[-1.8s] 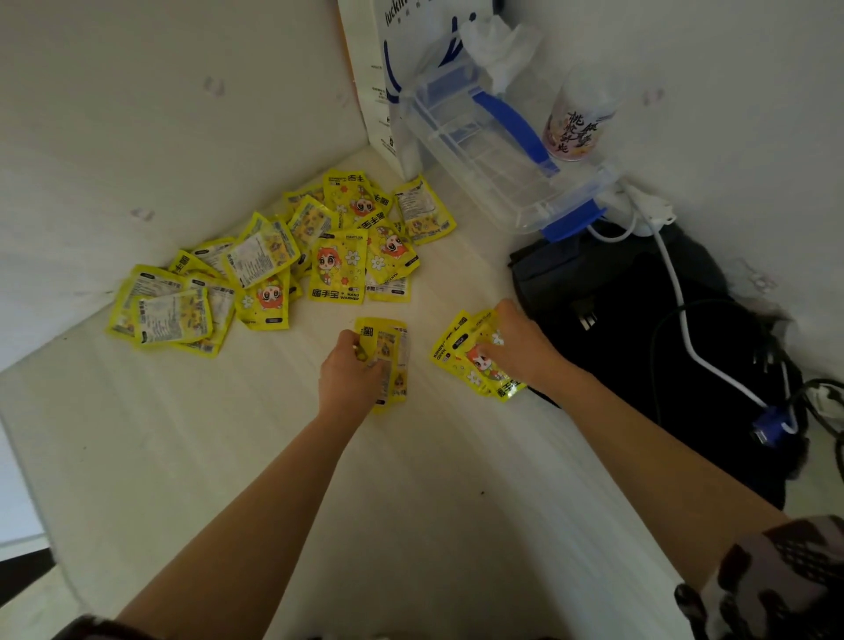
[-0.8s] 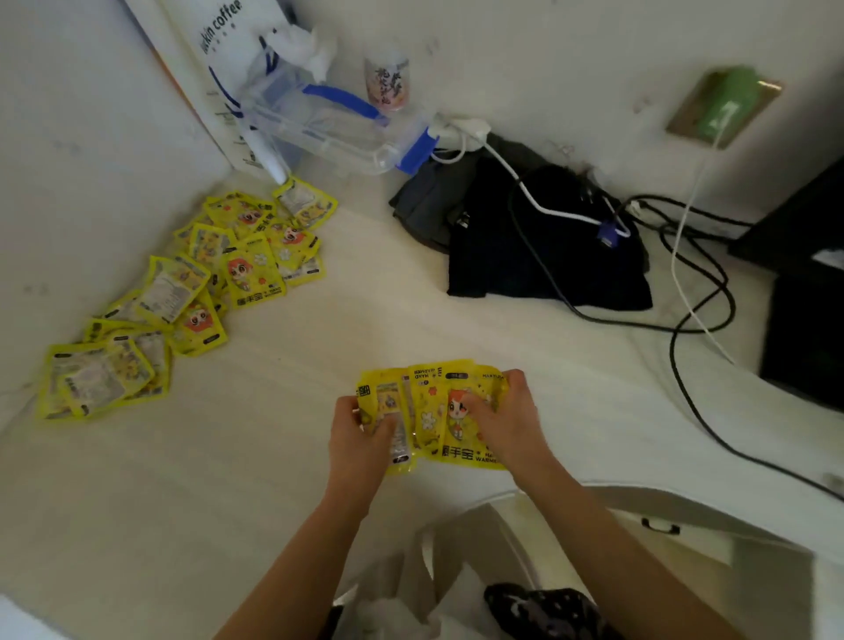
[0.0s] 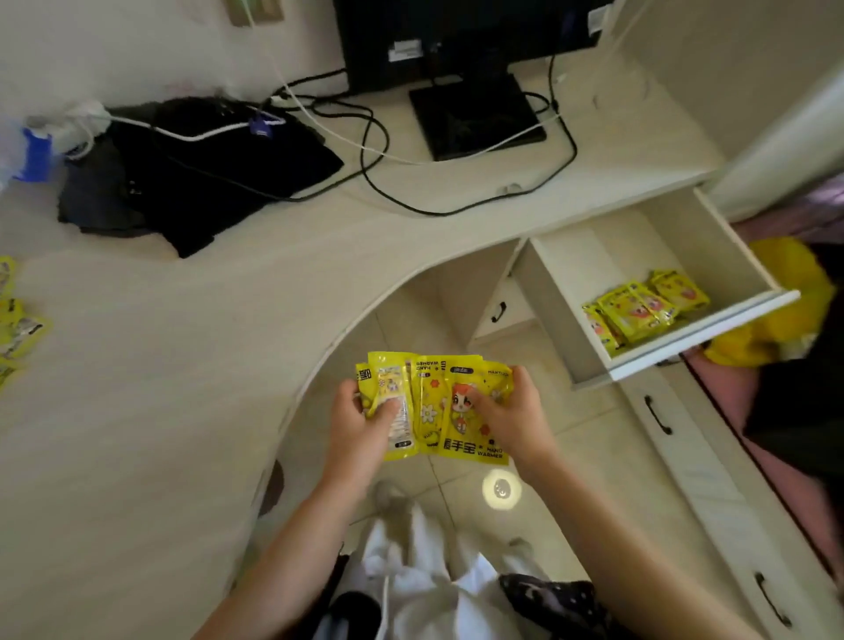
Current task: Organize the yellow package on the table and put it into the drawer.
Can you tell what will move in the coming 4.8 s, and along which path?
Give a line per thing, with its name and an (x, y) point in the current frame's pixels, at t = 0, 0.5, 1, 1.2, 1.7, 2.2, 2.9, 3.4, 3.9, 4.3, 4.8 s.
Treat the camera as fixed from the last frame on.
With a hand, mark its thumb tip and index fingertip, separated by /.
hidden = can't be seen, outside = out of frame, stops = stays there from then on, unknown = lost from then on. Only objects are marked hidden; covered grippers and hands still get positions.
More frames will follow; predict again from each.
bunch of yellow packets: (392, 404) (605, 489) (704, 439) (708, 374) (701, 293) (675, 268) (616, 266) stops
bunch of yellow packets: (467, 409) (694, 531) (789, 479) (789, 409) (772, 308) (727, 262) (651, 257) stops
left hand: (396, 400)/(380, 388) (628, 498)/(613, 482) (733, 440)/(719, 423) (740, 370)/(717, 350) (724, 284)/(707, 274) (692, 253)/(675, 251) (625, 254)/(612, 259) (627, 275)/(610, 271) (667, 316)/(643, 305) (666, 382)/(643, 373) (577, 515)/(551, 502)
right hand: (465, 385)/(486, 380) (713, 512)/(730, 511) (819, 459)/(830, 462) (813, 385)/(826, 387) (786, 281)/(793, 280) (736, 237)/(735, 235) (664, 246)/(664, 243) (697, 262)/(688, 253) (716, 274)/(690, 264) (681, 324)/(651, 314) (588, 425)/(564, 414)

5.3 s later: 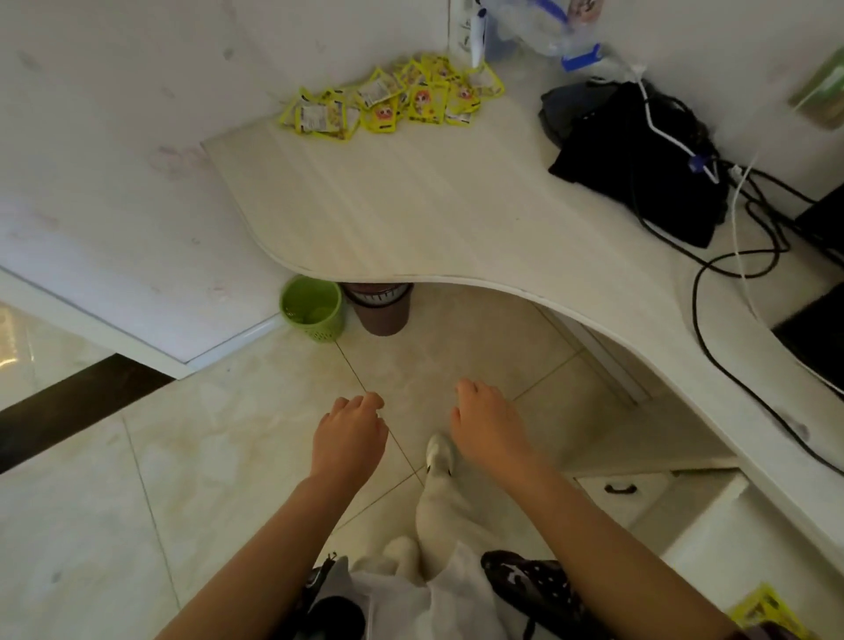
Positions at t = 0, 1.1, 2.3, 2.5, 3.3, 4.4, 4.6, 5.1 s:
stack of yellow packets: (320, 116) (320, 116) (325, 113) (324, 119) (337, 107) (326, 112) (306, 102) (301, 106)
stack of yellow packets: (377, 90) (377, 90) (373, 91) (374, 94) (399, 111) (393, 105) (411, 94) (443, 102)
left hand: (378, 413)/(380, 396) (331, 178)/(332, 175) (323, 117)/(321, 98) (322, 128)/(317, 110) (342, 105)/(329, 108) (327, 104)/(313, 91) (307, 95)/(302, 92) (300, 96)/(296, 97)
right hand: (459, 401)/(459, 385) (406, 165)/(409, 167) (384, 87)/(371, 67) (386, 91)/(372, 74) (393, 96)/(398, 101) (393, 91)/(392, 91) (414, 81)/(411, 80) (443, 86)/(447, 92)

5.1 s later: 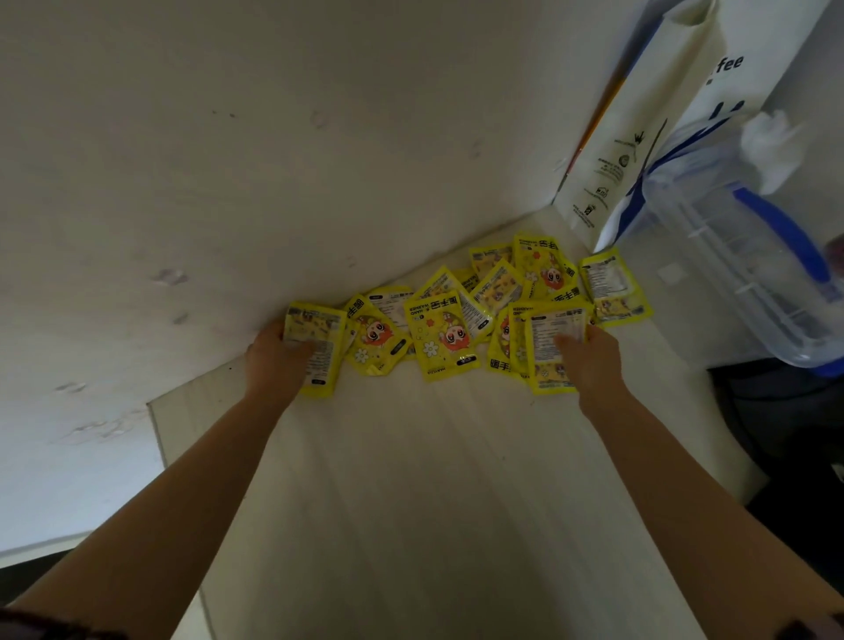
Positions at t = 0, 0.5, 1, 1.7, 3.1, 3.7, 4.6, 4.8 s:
stack of yellow packets: (314, 347) (320, 355) (315, 419) (384, 590) outside outside outside outside
stack of yellow packets: (551, 348) (538, 342) (553, 395) (557, 611) outside hidden hidden hidden
left hand: (313, 340)/(306, 331) (322, 346)/(306, 342) (316, 403)/(299, 400) (378, 552)/(370, 548) outside outside outside outside
right hand: (557, 333)/(559, 329) (544, 326)/(553, 327) (569, 378)/(568, 370) (586, 586)/(578, 574) outside unknown

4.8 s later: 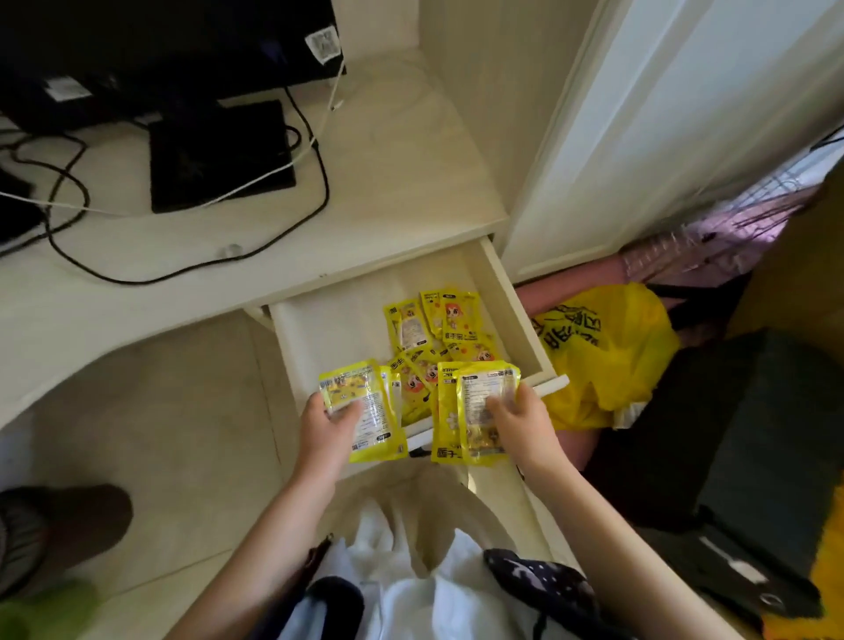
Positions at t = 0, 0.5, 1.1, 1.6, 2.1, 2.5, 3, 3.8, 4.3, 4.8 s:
stack of yellow packets: (361, 412) (351, 368) (339, 351) (343, 354) (343, 354) (343, 354) (343, 354) hidden hidden hidden
stack of yellow packets: (477, 412) (432, 349) (393, 326) (397, 327) (397, 327) (397, 327) (397, 327) hidden hidden hidden
left hand: (359, 399)/(343, 413) (350, 352)/(335, 358) (333, 352)/(328, 350) (337, 357)/(328, 358) (332, 409)/(322, 394) (291, 544)/(281, 524) outside outside outside outside
right hand: (491, 395)/(495, 396) (436, 327)/(442, 325) (400, 314)/(404, 319) (431, 320)/(426, 313) (411, 357)/(405, 345) (344, 456)/(335, 437) outside/(160, 621) outside outside outside

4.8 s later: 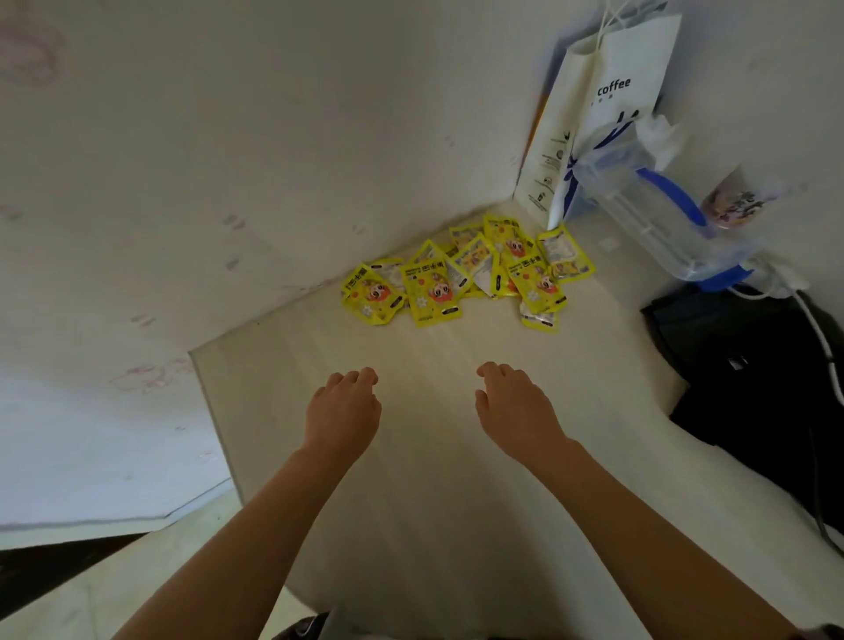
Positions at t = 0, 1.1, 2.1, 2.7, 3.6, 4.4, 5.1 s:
bunch of yellow cartoon packets: (374, 293) (377, 295) (389, 290) (395, 287) (441, 297) (471, 280) (449, 272)
bunch of yellow cartoon packets: (433, 290) (425, 291) (431, 274) (423, 278) (526, 291) (546, 287) (552, 287)
left hand: (367, 390)/(372, 374) (365, 316)/(380, 296) (389, 286)/(376, 279) (392, 283)/(384, 276) (448, 299)/(442, 283) (481, 274)/(467, 265) (457, 268)/(451, 258)
right hand: (481, 384)/(481, 369) (430, 290)/(453, 269) (433, 259)/(444, 255) (423, 266)/(426, 257) (530, 282)/(541, 278) (553, 274)/(558, 276) (561, 271)/(568, 268)

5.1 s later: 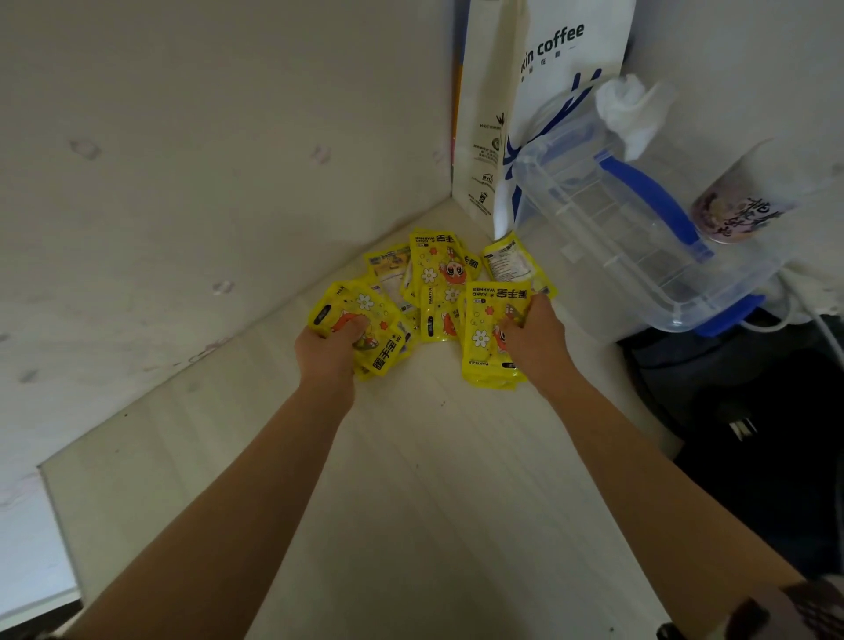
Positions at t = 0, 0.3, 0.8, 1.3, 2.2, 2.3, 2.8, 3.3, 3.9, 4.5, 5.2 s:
bunch of yellow cartoon packets: (359, 327) (350, 372) (360, 512) outside outside outside outside outside outside outside outside
bunch of yellow cartoon packets: (497, 331) (499, 349) (483, 508) outside outside outside hidden hidden hidden outside outside
left hand: (367, 324)/(357, 310) (349, 370)/(342, 351) (354, 508)/(353, 481) outside/(320, 637) outside outside unknown
right hand: (505, 312)/(517, 304) (512, 335)/(524, 325) (506, 493)/(517, 492) outside outside outside unknown

